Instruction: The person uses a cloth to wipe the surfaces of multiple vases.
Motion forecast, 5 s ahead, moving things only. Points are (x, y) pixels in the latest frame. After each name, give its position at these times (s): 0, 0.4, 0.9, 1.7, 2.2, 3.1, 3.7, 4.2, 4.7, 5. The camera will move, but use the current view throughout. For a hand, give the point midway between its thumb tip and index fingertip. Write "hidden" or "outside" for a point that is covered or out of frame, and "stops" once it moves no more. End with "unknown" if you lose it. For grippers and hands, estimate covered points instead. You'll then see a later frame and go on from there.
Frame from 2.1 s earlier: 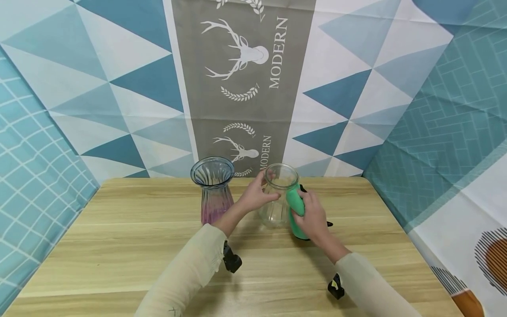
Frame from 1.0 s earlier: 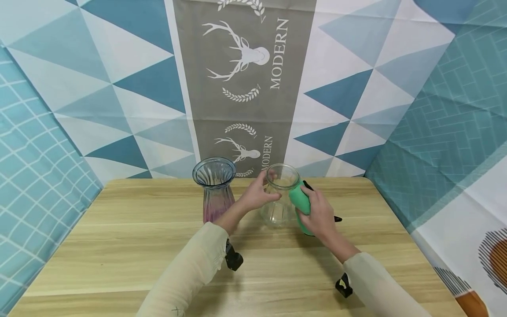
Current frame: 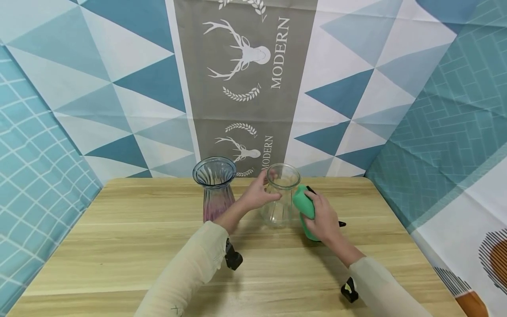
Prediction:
green cleaning cloth: (307, 212) (301, 216) (303, 223) (297, 220) (307, 213) (306, 225) (307, 205) (308, 220) (312, 209) (310, 207)
right hand: (301, 204) (293, 206) (296, 215) (293, 219) (301, 206) (297, 220) (300, 197) (298, 211) (305, 198) (303, 196)

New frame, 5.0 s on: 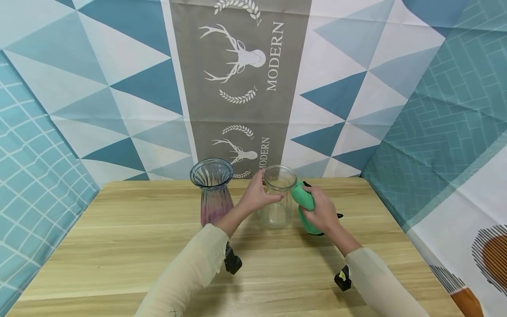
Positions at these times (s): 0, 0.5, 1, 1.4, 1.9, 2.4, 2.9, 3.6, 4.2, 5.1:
green cleaning cloth: (307, 207) (301, 208) (304, 220) (304, 225) (301, 211) (301, 226) (304, 226) (300, 207) (299, 217) (305, 215)
right hand: (299, 197) (294, 197) (294, 212) (295, 220) (293, 201) (293, 221) (295, 219) (293, 196) (290, 207) (295, 205)

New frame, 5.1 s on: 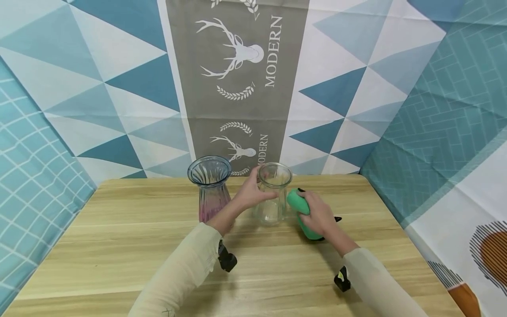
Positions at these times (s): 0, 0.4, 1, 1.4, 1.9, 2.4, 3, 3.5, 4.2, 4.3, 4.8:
green cleaning cloth: (303, 213) (297, 208) (299, 223) (305, 213) (298, 203) (297, 216) (304, 212) (297, 205) (303, 218) (304, 214) (300, 203)
right hand: (294, 203) (289, 196) (291, 218) (296, 204) (291, 192) (288, 208) (294, 203) (288, 195) (294, 210) (294, 204) (293, 192)

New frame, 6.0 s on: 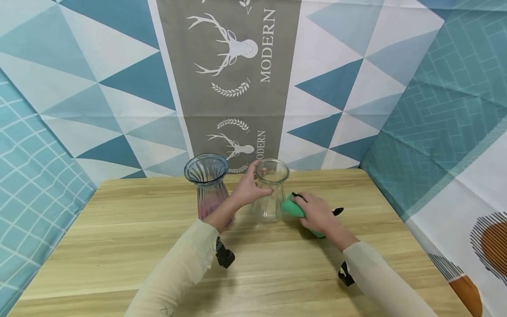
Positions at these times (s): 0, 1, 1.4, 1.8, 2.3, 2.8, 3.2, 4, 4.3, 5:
green cleaning cloth: (301, 215) (298, 216) (302, 207) (301, 198) (301, 199) (297, 212) (302, 210) (296, 203) (298, 214) (300, 198)
right hand: (291, 208) (289, 211) (292, 198) (293, 189) (292, 189) (287, 201) (291, 199) (286, 194) (287, 206) (292, 189)

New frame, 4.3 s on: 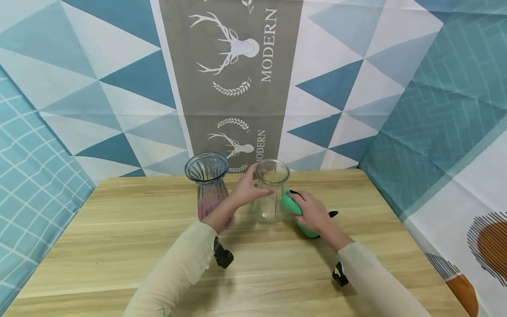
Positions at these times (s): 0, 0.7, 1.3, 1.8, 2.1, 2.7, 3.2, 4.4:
green cleaning cloth: (298, 213) (300, 197) (299, 213) (300, 218) (304, 202) (294, 201) (299, 214) (298, 207)
right hand: (287, 205) (292, 188) (287, 202) (290, 209) (294, 192) (285, 189) (288, 209) (287, 196)

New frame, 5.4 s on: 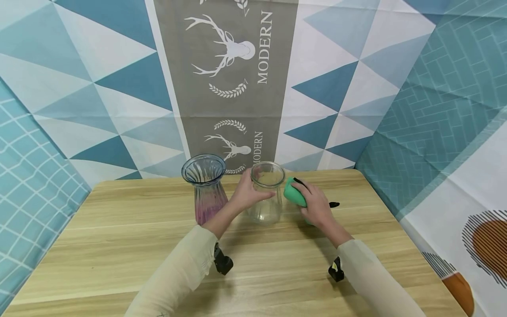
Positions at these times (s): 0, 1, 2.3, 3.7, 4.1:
green cleaning cloth: (300, 200) (296, 218) (297, 213) (298, 209) (301, 206)
right hand: (293, 194) (286, 213) (286, 205) (287, 202) (291, 196)

